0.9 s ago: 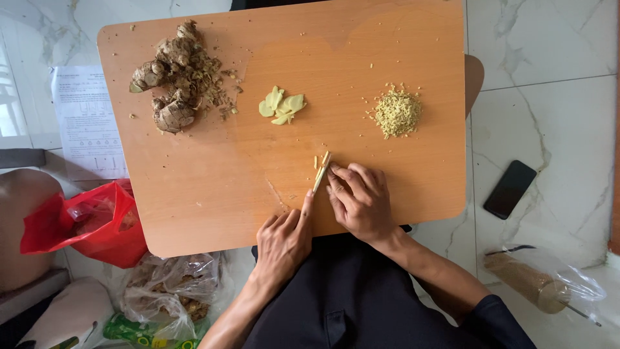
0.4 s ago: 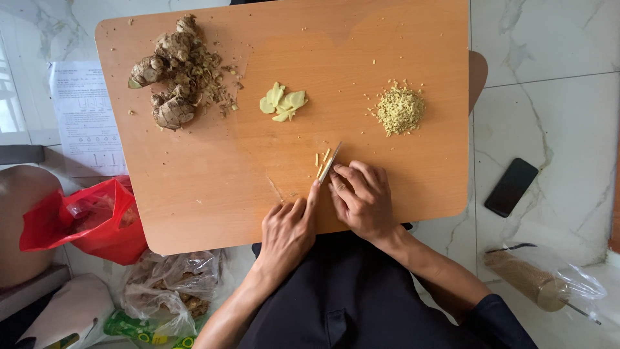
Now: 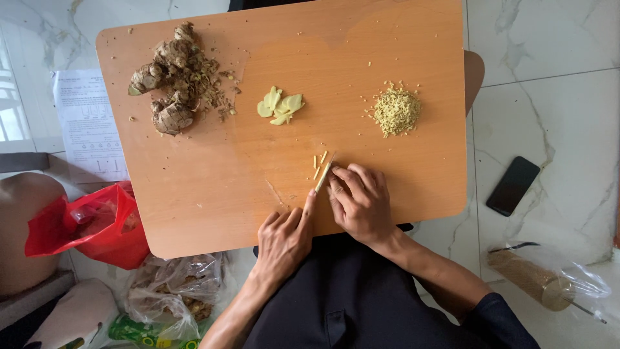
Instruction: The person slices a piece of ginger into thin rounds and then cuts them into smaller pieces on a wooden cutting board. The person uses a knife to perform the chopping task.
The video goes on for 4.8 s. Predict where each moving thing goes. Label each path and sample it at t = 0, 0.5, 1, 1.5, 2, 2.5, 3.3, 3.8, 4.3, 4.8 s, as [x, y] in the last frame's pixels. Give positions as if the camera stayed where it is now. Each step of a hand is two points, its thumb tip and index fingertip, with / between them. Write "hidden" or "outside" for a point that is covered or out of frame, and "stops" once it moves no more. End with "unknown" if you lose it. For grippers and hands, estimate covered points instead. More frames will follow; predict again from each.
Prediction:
small knife with yellow handle: [319, 183] [326, 168] [321, 186] [325, 175] [319, 187] [320, 185] [324, 172] [321, 184] [307, 194] [276, 193]
left hand: [303, 216]/[315, 189] [314, 204]/[325, 176] [306, 222]/[317, 194] [309, 209]/[320, 181] [303, 220]/[312, 191] [307, 218]/[316, 193] [316, 207]/[324, 179] [305, 216]/[317, 190] [286, 213]/[307, 201] [258, 214]/[266, 203]
right hand: [328, 185]/[325, 176] [328, 187]/[327, 174] [327, 193]/[332, 175] [328, 195]/[331, 178] [328, 196]/[332, 177] [329, 195]/[332, 177] [330, 198]/[332, 178] [330, 196]/[333, 180] [336, 180]/[337, 170] [325, 171]/[321, 169]

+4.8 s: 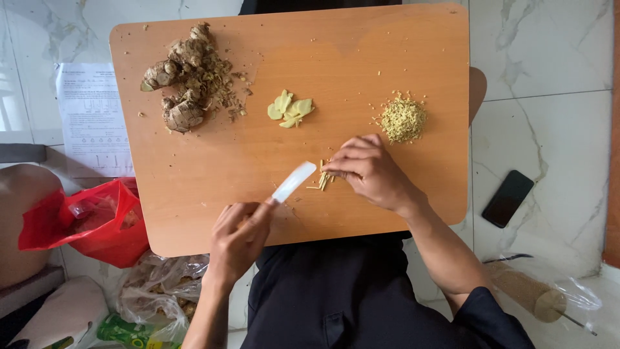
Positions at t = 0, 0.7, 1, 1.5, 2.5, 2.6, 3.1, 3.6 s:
small knife with yellow handle: [282, 193] [266, 183] [264, 180] [265, 176] [276, 177] [285, 200] [294, 166] [290, 163]
bunch of thin ginger strips: [325, 177] [318, 163] [314, 131] stops
single ginger strip: hidden hidden hidden hidden hidden [325, 125] [339, 112] [345, 124]
left hand: [264, 213]/[272, 202] [274, 204]/[268, 187] [269, 205]/[263, 183] [269, 203]/[262, 181] [276, 210]/[272, 182] [285, 210]/[290, 185] [296, 182]/[298, 160] [295, 170]/[296, 150]
right hand: [330, 174]/[326, 172] [316, 163]/[320, 160] [335, 126]/[309, 117] [334, 174]/[333, 147] [320, 112]/[316, 111] [322, 112]/[319, 110] [348, 113]/[344, 108] [355, 127]/[351, 123]

